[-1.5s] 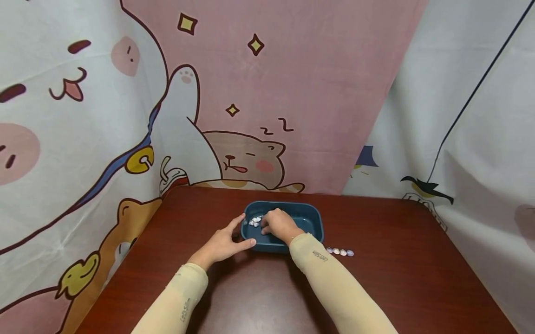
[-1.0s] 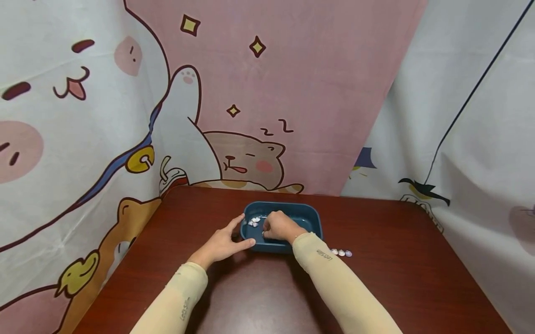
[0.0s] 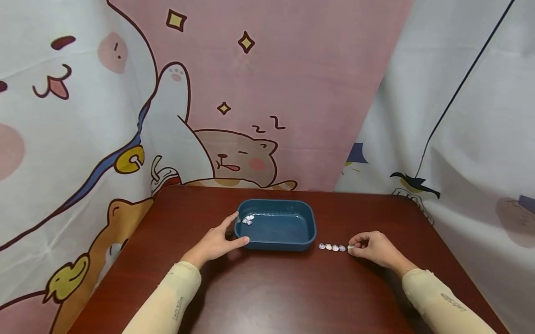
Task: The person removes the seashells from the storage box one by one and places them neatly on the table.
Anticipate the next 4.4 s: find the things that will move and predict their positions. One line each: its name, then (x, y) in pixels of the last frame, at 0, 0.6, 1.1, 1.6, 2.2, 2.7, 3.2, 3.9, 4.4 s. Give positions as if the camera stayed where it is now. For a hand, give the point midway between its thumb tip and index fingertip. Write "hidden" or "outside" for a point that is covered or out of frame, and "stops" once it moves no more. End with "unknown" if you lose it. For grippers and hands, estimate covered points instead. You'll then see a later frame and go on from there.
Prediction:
right hand: (356, 249) (354, 250) (354, 251) (354, 252) (354, 252) (354, 252) (354, 252) (298, 203) (254, 217)

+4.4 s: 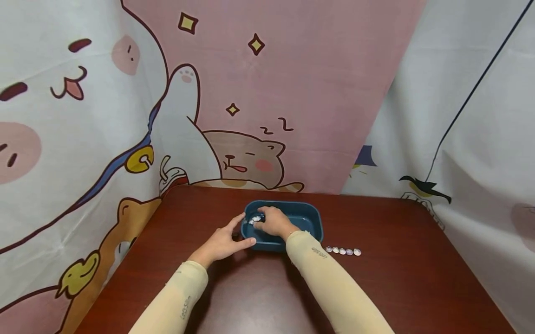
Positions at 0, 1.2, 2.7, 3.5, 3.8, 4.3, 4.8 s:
small white seashell: (258, 218) (256, 222) (268, 229) (271, 232) (272, 235) (276, 234) (352, 224)
right hand: (261, 218) (257, 228) (273, 232) (274, 233) (275, 236) (280, 234) (356, 227)

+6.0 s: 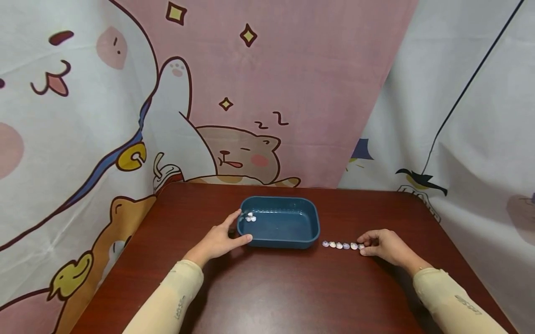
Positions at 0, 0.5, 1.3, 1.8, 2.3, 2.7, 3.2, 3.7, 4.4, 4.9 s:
small white seashell: (253, 219) (253, 219) (253, 220) (255, 218) (263, 222) (337, 209) (370, 248) stops
right hand: (365, 250) (356, 222) (258, 219) (262, 225) (270, 222) (342, 213) (376, 250) (374, 249) (376, 226) (310, 195)

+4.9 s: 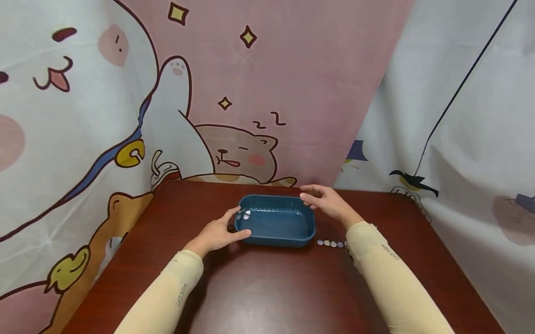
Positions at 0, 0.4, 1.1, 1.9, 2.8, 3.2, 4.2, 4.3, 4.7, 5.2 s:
small white seashell: (248, 212) (248, 212) (250, 217) (253, 219) (257, 219) (264, 221) (370, 246) stops
right hand: (306, 194) (259, 214) (252, 220) (258, 220) (261, 220) (272, 221) (376, 250) (376, 250) (373, 249) (375, 234)

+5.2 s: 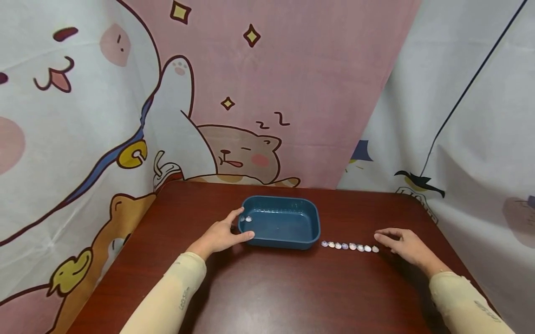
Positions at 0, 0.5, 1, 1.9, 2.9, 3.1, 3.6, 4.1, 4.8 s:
small white seashell: (248, 219) (248, 219) (248, 219) (249, 223) (248, 223) (248, 224) (255, 218) (351, 208) (389, 249)
right hand: (381, 235) (293, 210) (254, 219) (253, 222) (253, 223) (253, 223) (261, 217) (356, 209) (394, 250)

